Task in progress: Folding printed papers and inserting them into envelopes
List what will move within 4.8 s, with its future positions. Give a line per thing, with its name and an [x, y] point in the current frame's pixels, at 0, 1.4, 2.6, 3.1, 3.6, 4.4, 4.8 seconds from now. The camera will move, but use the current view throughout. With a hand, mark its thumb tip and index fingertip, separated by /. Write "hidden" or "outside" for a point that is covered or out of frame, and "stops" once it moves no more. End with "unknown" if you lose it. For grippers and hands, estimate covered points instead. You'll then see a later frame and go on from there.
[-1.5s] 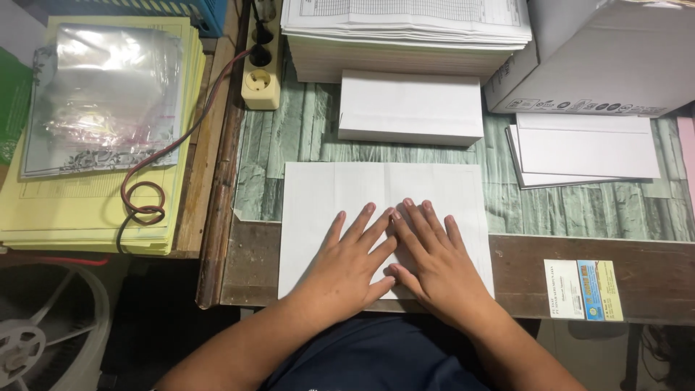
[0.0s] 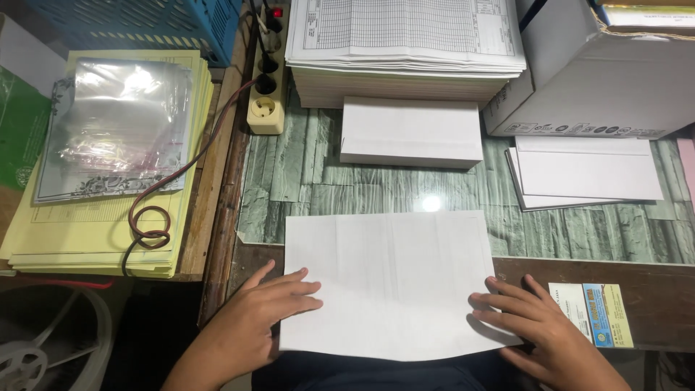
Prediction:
white printed form sheet: [389, 285] [415, 27] [404, 14] [405, 12] [403, 12] [405, 9] [407, 7]
left hand: [288, 329]/[320, 306] [373, 87]/[352, 12] [368, 68]/[370, 44] [403, 86]/[384, 32] [415, 103]/[393, 45] [349, 84]/[311, 43] [357, 78]/[328, 33]
right hand: [497, 347]/[473, 316] [510, 43]/outside [450, 92]/[454, 48] [446, 100]/[453, 52] [447, 100]/[453, 53] [455, 95]/[462, 52] [497, 82]/[504, 23]

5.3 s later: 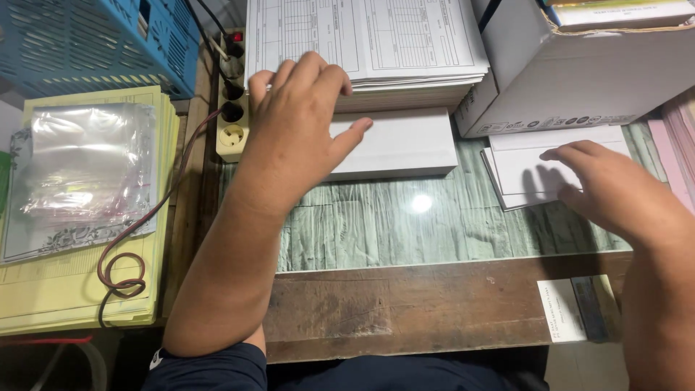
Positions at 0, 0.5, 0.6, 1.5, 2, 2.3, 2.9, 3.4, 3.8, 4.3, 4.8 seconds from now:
white envelope: [556, 161] [569, 169] [567, 168] [373, 193] [390, 176] [382, 179] [385, 171] [479, 173] [375, 183] [385, 148] [379, 143]
creased sheet with printed table: hidden hidden hidden hidden hidden hidden [355, 170] [350, 190] [354, 246] [358, 243] [357, 237]
left hand: [371, 126]/[349, 98] [433, 246]/[418, 216] [423, 256]/[413, 228] [379, 218]/[368, 192] [342, 192]/[332, 154] [358, 192]/[365, 184] [360, 184]/[347, 190] [340, 181]/[329, 144] [370, 194]/[368, 209] [372, 219]/[365, 217] [372, 240]/[366, 202]
right hand: [562, 192]/[549, 156] [582, 207]/[570, 180] [597, 198]/[581, 181] [430, 212]/[417, 201] [423, 189]/[447, 136] [418, 193]/[445, 137] [418, 184]/[438, 139] [467, 156]/[463, 153] [425, 184]/[425, 144] [450, 147]/[471, 107] [419, 173]/[424, 132]

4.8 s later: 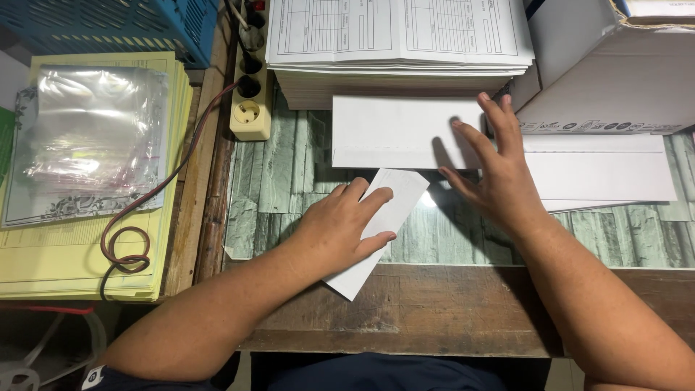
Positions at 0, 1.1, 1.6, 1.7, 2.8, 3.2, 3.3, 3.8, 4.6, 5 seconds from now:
creased sheet with printed table: [371, 230] [365, 229] [365, 229] [366, 229] [383, 238] [379, 247] [378, 248] [373, 248] [379, 257] [401, 255]
left hand: [388, 235]/[385, 194] [344, 171]/[331, 144] [360, 188]/[342, 184] [365, 200]/[349, 192] [396, 235]/[387, 199] [408, 243]/[393, 212] [408, 242]/[393, 212] [405, 237]/[392, 210] [407, 227]/[402, 210] [353, 240]/[344, 177]
right hand: [443, 167]/[454, 125] [450, 164]/[460, 127] [430, 201]/[428, 182] [430, 202]/[430, 177] [427, 205]/[432, 177] [435, 208]/[420, 175] [431, 209]/[419, 176] [425, 216]/[413, 183] [413, 242]/[411, 247] [489, 256]/[481, 254]

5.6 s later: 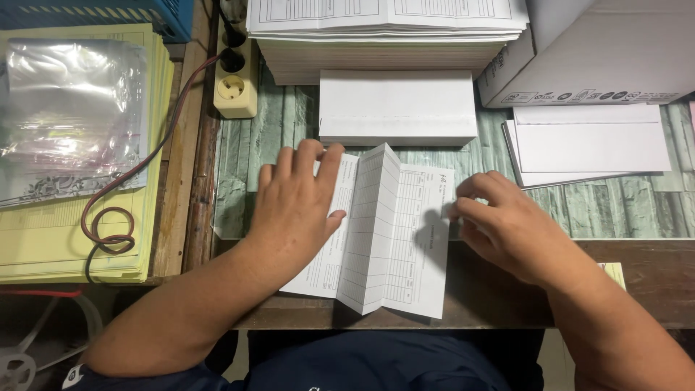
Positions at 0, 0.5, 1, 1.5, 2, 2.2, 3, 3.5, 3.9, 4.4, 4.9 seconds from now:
creased sheet with printed table: [375, 230] [393, 229] [407, 230] [397, 229] [398, 247] [401, 248] [400, 244] stops
left hand: [344, 216]/[338, 153] [392, 241]/[396, 157] [407, 259]/[409, 179] [375, 269]/[362, 194] [375, 290]/[350, 205] [357, 294]/[332, 205] [403, 280]/[395, 192] [360, 272]/[346, 184] [346, 297]/[351, 217] [390, 293]/[368, 224] [361, 281]/[305, 221]
right hand: [463, 224]/[452, 217] [426, 225]/[438, 148] [415, 231]/[416, 158] [403, 274]/[421, 200] [418, 288]/[433, 212] [446, 287]/[465, 210] [402, 261]/[404, 187] [436, 248]/[452, 186] [443, 266]/[463, 209] [403, 294]/[418, 229] [465, 277]/[503, 219]

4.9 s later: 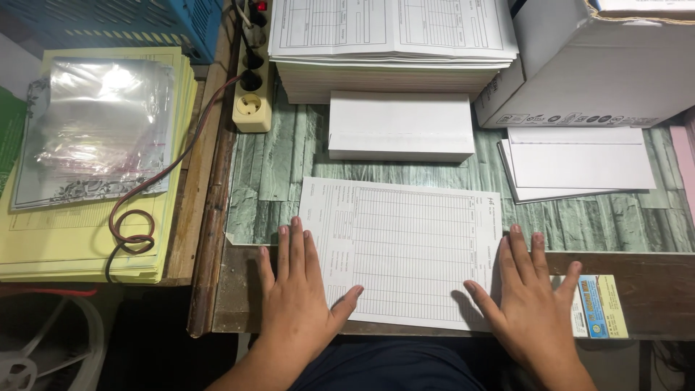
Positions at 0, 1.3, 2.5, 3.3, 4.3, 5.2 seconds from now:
left hand: [365, 288]/[314, 228] [407, 330]/[393, 247] [374, 291]/[345, 220] [390, 390]/[411, 278] [393, 295]/[394, 230] [347, 341]/[367, 297]
right hand: [464, 286]/[500, 232] [403, 316]/[418, 248] [438, 289]/[468, 228] [417, 247]/[385, 207] [406, 260]/[385, 210] [465, 353]/[430, 288]

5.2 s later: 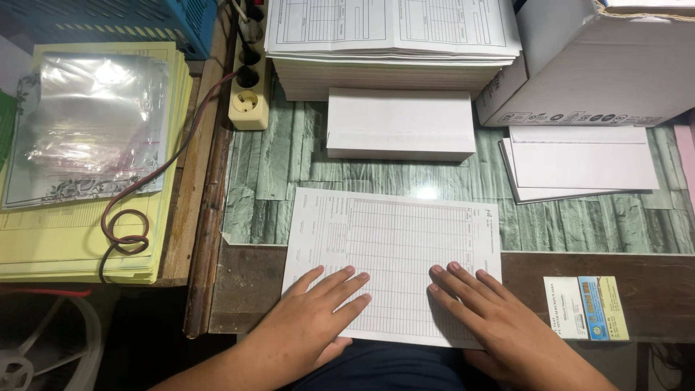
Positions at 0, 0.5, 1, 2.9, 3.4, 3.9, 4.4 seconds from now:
creased sheet with printed table: [393, 266] [400, 226] outside [394, 2] stops
white envelope: [582, 157] [582, 157] [582, 157] [582, 157] [582, 157] [589, 167] [581, 141]
left hand: [346, 343]/[366, 299] [322, 225]/[334, 213] outside [402, 123]/[396, 122] [438, 238]/[425, 232] [406, 249]/[404, 250] [397, 240]/[405, 238]
right hand: [464, 355]/[430, 289] [497, 227]/[464, 212] [620, 14]/outside [662, 141]/[634, 92] [595, 224]/[582, 183] [581, 230]/[576, 151] [613, 173]/[595, 153]

